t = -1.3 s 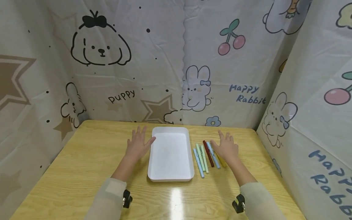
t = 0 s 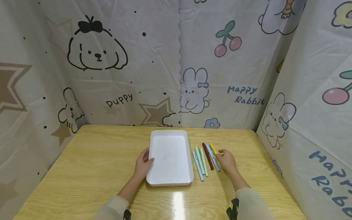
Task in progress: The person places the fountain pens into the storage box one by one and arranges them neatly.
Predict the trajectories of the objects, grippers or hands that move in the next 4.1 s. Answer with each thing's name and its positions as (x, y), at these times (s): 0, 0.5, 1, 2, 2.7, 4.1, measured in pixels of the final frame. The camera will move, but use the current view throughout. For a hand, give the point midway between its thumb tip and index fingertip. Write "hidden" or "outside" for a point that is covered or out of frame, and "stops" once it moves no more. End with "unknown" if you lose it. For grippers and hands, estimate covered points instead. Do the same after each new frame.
yellow fountain pen: (217, 154) (217, 153) (216, 153) (216, 149) (210, 148) (199, 151)
right hand: (216, 152) (215, 153) (216, 153) (216, 149) (211, 148) (200, 150)

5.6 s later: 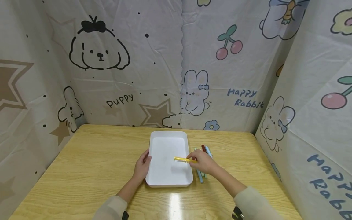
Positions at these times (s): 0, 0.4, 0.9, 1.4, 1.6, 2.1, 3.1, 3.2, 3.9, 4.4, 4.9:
yellow fountain pen: (189, 160) (185, 164) (182, 167) (178, 170) (176, 171) (172, 174) (170, 176) (170, 176) (169, 178) stops
right hand: (187, 160) (184, 163) (180, 166) (177, 169) (175, 170) (172, 173) (170, 174) (169, 175) (168, 176) stops

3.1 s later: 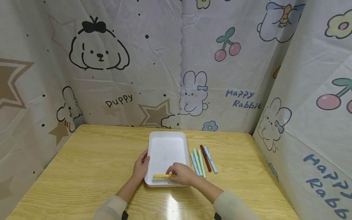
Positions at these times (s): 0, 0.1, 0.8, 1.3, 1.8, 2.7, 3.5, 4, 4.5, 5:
right hand: (169, 174) (168, 174) (167, 176) (166, 178) (166, 178) (166, 178) (167, 174) (168, 169) (173, 163) (181, 158)

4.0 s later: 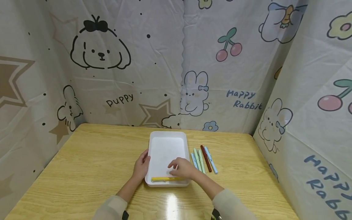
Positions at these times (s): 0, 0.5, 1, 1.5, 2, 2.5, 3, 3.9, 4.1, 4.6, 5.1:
right hand: (169, 168) (173, 163) (181, 158) (192, 153) (202, 152) (207, 153) stops

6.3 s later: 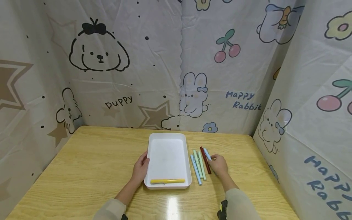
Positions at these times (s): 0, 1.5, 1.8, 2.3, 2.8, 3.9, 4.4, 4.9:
light blue fountain pen: (210, 159) (212, 157) (211, 158) (208, 158) (204, 158) (196, 158) (192, 159) (189, 160)
right hand: (209, 158) (210, 156) (209, 156) (205, 156) (202, 156) (193, 157) (190, 158) (186, 159)

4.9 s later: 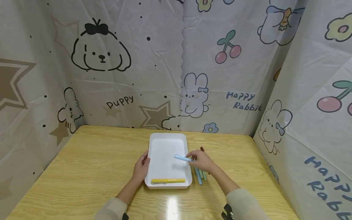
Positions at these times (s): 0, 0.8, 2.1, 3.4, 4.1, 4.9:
light blue fountain pen: (189, 160) (182, 162) (175, 165) (169, 170) (168, 173) (168, 174)
right hand: (187, 159) (181, 161) (173, 165) (167, 170) (167, 172) (166, 173)

